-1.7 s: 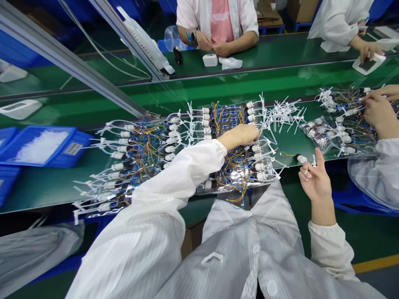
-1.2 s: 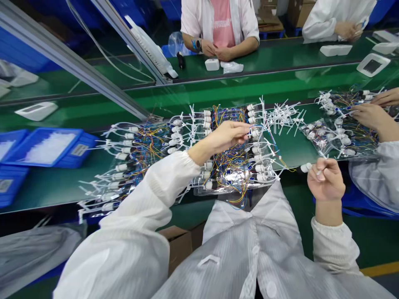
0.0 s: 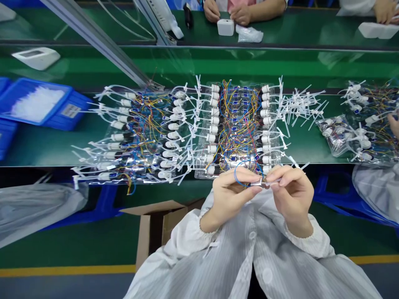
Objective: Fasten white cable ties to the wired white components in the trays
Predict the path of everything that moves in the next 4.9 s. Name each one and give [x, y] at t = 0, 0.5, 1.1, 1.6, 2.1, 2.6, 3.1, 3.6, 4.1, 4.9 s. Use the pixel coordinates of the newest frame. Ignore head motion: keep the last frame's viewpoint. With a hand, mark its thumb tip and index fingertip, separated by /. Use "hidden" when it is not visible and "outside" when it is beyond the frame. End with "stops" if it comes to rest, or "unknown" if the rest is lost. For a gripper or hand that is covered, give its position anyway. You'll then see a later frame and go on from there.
white pump with wires, valve and cable ties: [274, 176] [269, 170] [267, 171] [266, 169] [266, 172] [269, 176] [271, 174] [269, 154] [232, 127] [221, 135]
left hand: [268, 193]/[261, 181] [262, 181]/[258, 176] [265, 184]/[259, 176] [261, 178]/[260, 176] [264, 184]/[262, 179] [264, 201]/[264, 181] [262, 185]/[268, 165] [259, 187]/[259, 123] [242, 135]/[251, 87] [232, 109]/[242, 75]
right hand: [267, 183]/[276, 186] [262, 177]/[271, 177] [259, 177]/[270, 176] [260, 175]/[272, 179] [261, 177]/[271, 183] [265, 182]/[273, 191] [256, 183]/[269, 178] [280, 178]/[277, 163] [281, 130]/[272, 127] [280, 119]/[278, 128]

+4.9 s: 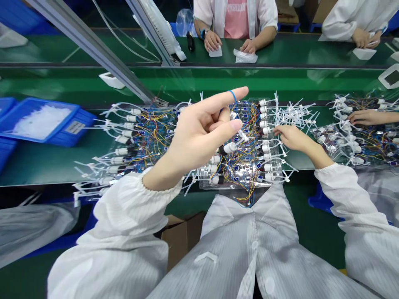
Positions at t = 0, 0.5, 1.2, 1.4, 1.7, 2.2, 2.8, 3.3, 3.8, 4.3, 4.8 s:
white pump with wires, valve and cable ties: [231, 147] [242, 150] [267, 132] [268, 124] [265, 124] [265, 124] hidden hidden hidden hidden hidden
white pump with wires, valve and cable ties: hidden hidden hidden hidden hidden hidden hidden hidden [267, 125] [266, 123] [266, 116]
left hand: [241, 125]/[248, 98] [264, 118]/[269, 91] [255, 104]/[258, 106] [245, 109]/[249, 109] [244, 127]/[249, 126] [242, 128]/[247, 127] [266, 127]/[269, 129] [271, 132]/[271, 132] [264, 129]/[266, 130] [258, 123]/[263, 122] [266, 115]/[269, 114]

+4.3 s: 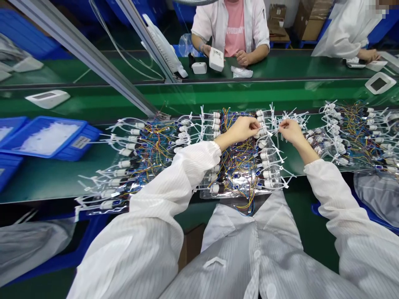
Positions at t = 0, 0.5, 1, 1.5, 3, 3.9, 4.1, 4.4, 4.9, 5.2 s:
white pump with wires, valve and cable ties: [263, 131] [262, 125] [263, 123] [303, 133] [340, 161] [327, 166] [315, 176] [279, 180] [278, 177] [276, 177]
left hand: [256, 132]/[260, 131] [262, 125]/[265, 123] [269, 125]/[271, 122] [254, 140]/[255, 137] [256, 140]/[262, 142] [274, 144]/[271, 144] [269, 176]/[263, 166] [269, 187]/[258, 182] [268, 186]/[263, 181] [269, 188]/[269, 184]
right hand: [276, 129]/[281, 125] [270, 141]/[272, 140] [267, 127]/[272, 120] [338, 126]/[333, 129] [362, 175]/[366, 152] [339, 170]/[349, 145] [314, 177]/[321, 166] [283, 188]/[284, 184] [269, 182]/[275, 186] [269, 183]/[273, 186]

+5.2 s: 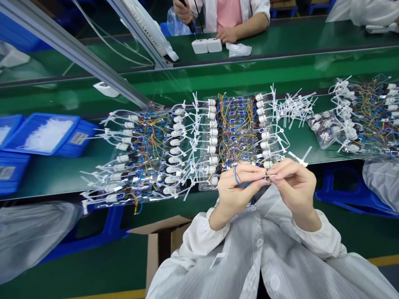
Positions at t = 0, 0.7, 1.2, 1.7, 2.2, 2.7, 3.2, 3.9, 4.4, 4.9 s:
white pump with wires, valve and cable ties: [274, 172] [275, 175] [274, 175] [262, 171] [262, 120] [262, 120] [262, 120] [262, 120] [262, 120] hidden
left hand: [268, 183]/[267, 178] [274, 188]/[270, 171] [270, 190]/[268, 162] [234, 140]/[221, 101] [243, 111]/[234, 87] [233, 129]/[237, 122] [237, 126]/[238, 122] [235, 127]/[238, 122] [260, 134]/[257, 135] [259, 141]/[264, 139]
right hand: [268, 177]/[272, 181] [265, 182]/[279, 181] [260, 185]/[272, 180] [279, 154]/[281, 161] [271, 111]/[276, 116] [275, 131]/[279, 132] [274, 139]/[274, 139] [269, 134]/[268, 137] [269, 135]/[267, 138] [270, 129]/[270, 132]

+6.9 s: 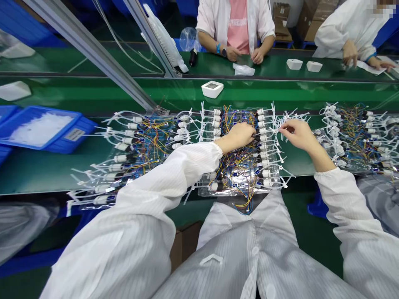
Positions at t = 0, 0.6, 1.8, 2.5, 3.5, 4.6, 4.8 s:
white pump with wires, valve and cable ties: [262, 138] [262, 138] [266, 131] [265, 117] [290, 138] [294, 139] [293, 139]
right hand: [278, 130]/[280, 133] [273, 136]/[273, 138] [279, 126]/[280, 122] [271, 120]/[272, 109] [299, 141]/[306, 140] [306, 144]/[311, 142] [307, 145]/[311, 142]

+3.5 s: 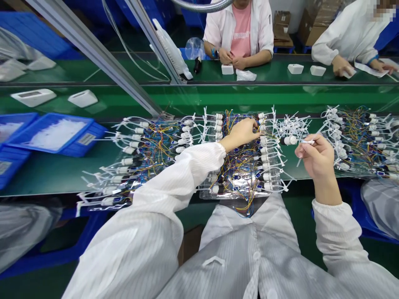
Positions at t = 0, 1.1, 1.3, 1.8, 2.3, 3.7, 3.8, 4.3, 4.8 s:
white pump with wires, valve and cable ties: [289, 141] [294, 142] [293, 142] [302, 140] [307, 144] [312, 149] [311, 148] [324, 152] [333, 160]
left hand: [257, 134]/[256, 129] [257, 134]/[256, 130] [255, 133]/[255, 133] [245, 131]/[247, 129] [262, 137]/[267, 139] [260, 138]/[263, 134] [260, 136]/[262, 132] [249, 126]/[252, 126] [253, 132]/[260, 127]
right hand: [298, 145]/[305, 143] [305, 147]/[310, 145] [305, 148]/[310, 145] [319, 147]/[323, 145] [325, 150]/[329, 148] [333, 152]/[337, 155] [334, 152]/[338, 155] [352, 162]/[354, 161] [370, 174]/[369, 171]

